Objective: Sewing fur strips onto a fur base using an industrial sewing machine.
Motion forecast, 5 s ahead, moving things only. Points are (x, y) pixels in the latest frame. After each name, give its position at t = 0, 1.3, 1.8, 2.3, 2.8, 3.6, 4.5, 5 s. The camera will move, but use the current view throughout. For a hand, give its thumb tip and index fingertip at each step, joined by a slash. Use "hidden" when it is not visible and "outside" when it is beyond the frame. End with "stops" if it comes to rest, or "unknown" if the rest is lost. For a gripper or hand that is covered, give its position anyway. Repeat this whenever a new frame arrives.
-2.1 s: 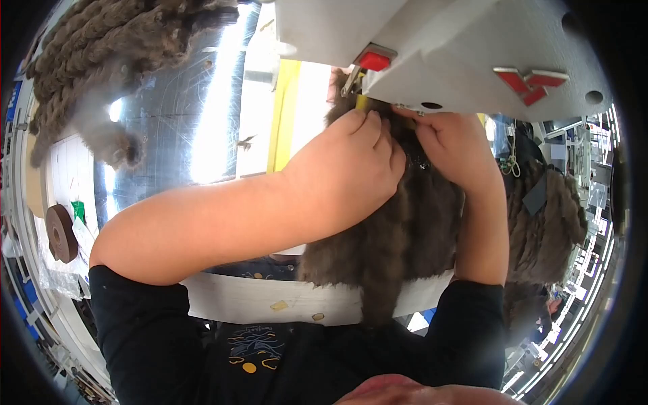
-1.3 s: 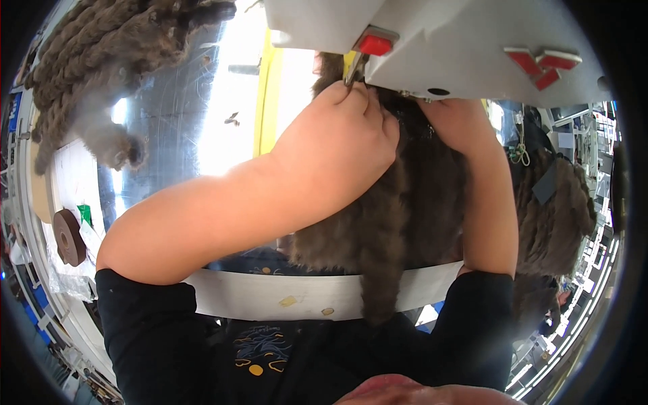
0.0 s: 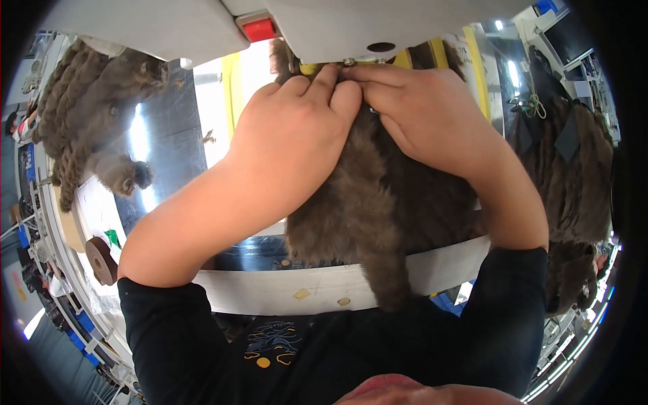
twisted brown fur strip: (367, 192) (363, 203) (350, 179) (226, 270) (209, 267) (242, 345) (297, 279) (284, 246)
brown fur panel with black straps: (395, 182) (397, 199) (385, 176) (337, 178) (315, 191) stops
left hand: (320, 116)/(336, 86) (315, 142)/(338, 112) (352, 254)/(391, 221) (237, 309)/(218, 296) (231, 285)/(193, 284) (268, 377)/(261, 382) (322, 369)/(309, 374) (339, 319)/(324, 306)
right hand: (384, 103)/(364, 91) (393, 130)/(376, 118) (388, 119)/(364, 105) (354, 123)/(331, 113) (282, 263)/(241, 249) (286, 317)/(236, 330) (322, 342)/(343, 350) (337, 330)/(351, 325)

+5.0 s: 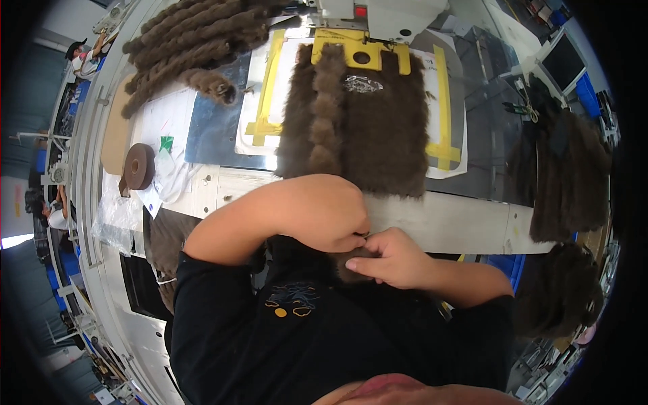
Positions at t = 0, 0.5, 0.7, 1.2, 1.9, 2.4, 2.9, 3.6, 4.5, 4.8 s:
twisted brown fur strip: (325, 162) (337, 135) (344, 138) (368, 168) (352, 143) (361, 137) (356, 134) (356, 137) (359, 133) (360, 131)
left hand: (355, 244)/(344, 229) (382, 206)/(383, 193) (383, 204)/(382, 192) (401, 130)/(399, 130) (378, 100)/(396, 84) (376, 94)/(390, 75) (370, 84)/(382, 74) (369, 84)/(377, 77) stops
right hand: (349, 264)/(362, 268) (398, 214)/(415, 192) (381, 220)/(397, 181) (421, 139)/(430, 132) (395, 76)/(399, 70) (392, 67)/(400, 56) (396, 64)/(399, 50) (398, 58)/(400, 45) (416, 85)/(408, 82) (413, 84)/(404, 83)

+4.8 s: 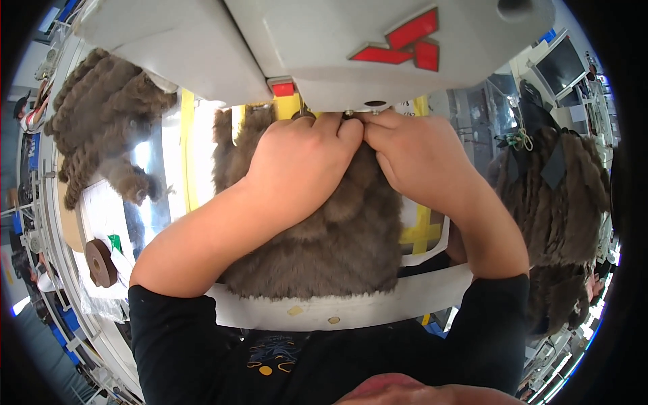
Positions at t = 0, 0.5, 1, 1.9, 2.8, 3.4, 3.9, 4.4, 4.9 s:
twisted brown fur strip: (316, 225) (316, 224) (317, 224) (311, 227) (336, 239) (337, 224) (332, 223) (321, 223) (316, 219)
brown fur panel with black straps: (316, 211) (306, 212) (305, 212) (319, 212) (299, 218) (296, 204) (290, 199) (295, 209) (306, 208)
left hand: (329, 147)/(333, 138) (332, 156)/(342, 139) (329, 154)/(338, 137) (326, 150)/(336, 138) (335, 187)/(355, 148) (330, 169)/(357, 124) (323, 166)/(340, 127) (317, 151)/(334, 120) (308, 147)/(325, 126)
right hand: (384, 143)/(372, 140) (388, 140)/(364, 126) (386, 137)/(364, 125) (389, 132)/(362, 124) (399, 117)/(373, 111) (399, 100)/(392, 88) (398, 96)/(390, 85) (402, 125)/(378, 111) (385, 133)/(356, 119)

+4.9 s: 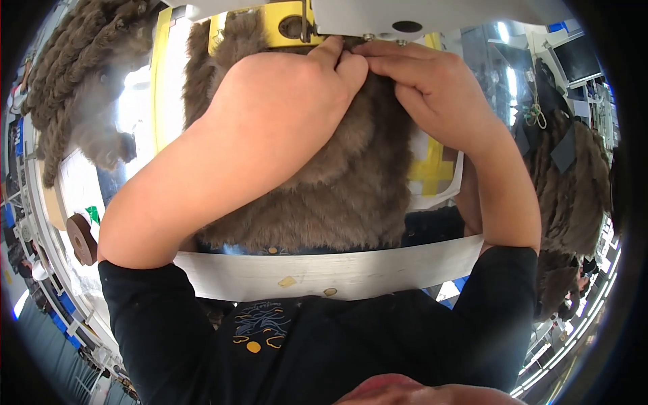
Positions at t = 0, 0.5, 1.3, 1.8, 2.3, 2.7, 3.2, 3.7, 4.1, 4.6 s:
twisted brown fur strip: (316, 174) (314, 186) (329, 202) (323, 202) (348, 198) (382, 206) (380, 292) (394, 298) hidden hidden
brown fur panel with black straps: (309, 157) (311, 166) (330, 174) (308, 174) (308, 205) (371, 186) (387, 249) (447, 314) (444, 324) (442, 310)
left hand: (309, 88)/(331, 65) (306, 98)/(330, 78) (309, 131)/(351, 88) (312, 127)/(345, 90) (348, 140)/(363, 105) (383, 204)/(378, 189) (355, 292)/(362, 278) (386, 213)/(373, 173) (343, 193)/(392, 192) (313, 285)/(331, 296)
right hand: (400, 79)/(367, 61) (402, 86)/(369, 73) (402, 102)/(384, 93) (403, 104)/(378, 94) (432, 99)/(416, 95) (475, 147)/(476, 114) (461, 193)/(459, 164) (483, 251)/(494, 230) (493, 305)/(494, 320) (480, 317)/(496, 316)

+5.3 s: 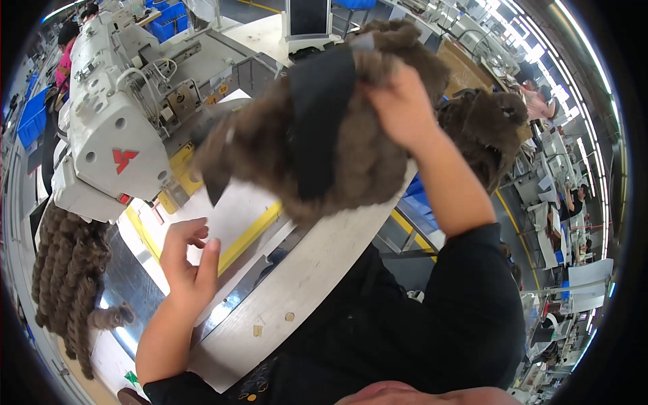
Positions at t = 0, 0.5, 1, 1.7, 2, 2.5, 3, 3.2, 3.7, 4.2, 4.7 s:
twisted brown fur strip: (339, 192) (410, 107) (415, 102) hidden hidden hidden hidden hidden hidden hidden hidden
brown fur panel with black straps: (319, 142) (393, 83) (391, 82) (303, 120) stops
left hand: (213, 241)/(202, 226) (236, 238)/(230, 223) (235, 237)/(229, 223) (318, 375)/(344, 341) (325, 362)/(365, 322) outside outside outside outside (125, 383)/(113, 388) outside
right hand: (359, 86)/(340, 66) (379, 8)/(389, 16) (398, 14)/(403, 15) (238, 173)/(236, 169) (238, 177)/(238, 173) (239, 177)/(241, 173) (242, 175)/(243, 171) (241, 175)/(242, 171) (243, 177)/(245, 172) (246, 168)/(249, 163) (249, 153)/(248, 147)

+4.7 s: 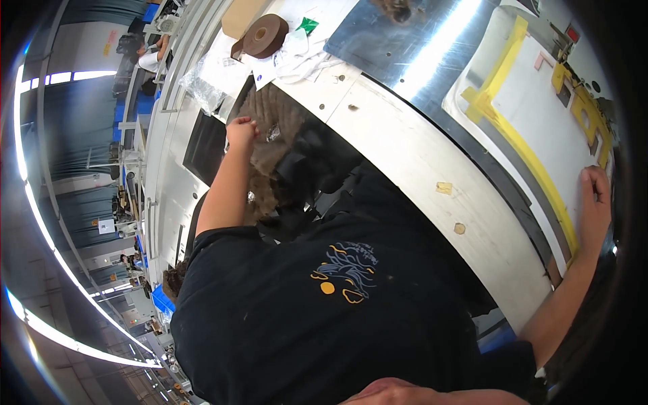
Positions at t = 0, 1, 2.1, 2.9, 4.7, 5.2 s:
brown fur panel with black straps: hidden (284, 148) (250, 105) (581, 190) (492, 237) (493, 230)
left hand: (256, 120)/(251, 117) (283, 133)/(273, 139) (198, 82)/(210, 69) (520, 128)/(573, 81) (496, 171)/(515, 166) (545, 110)/(546, 109)
right hand: (586, 176)/(589, 174) (584, 179)/(586, 183) (581, 184)/(584, 186) unknown

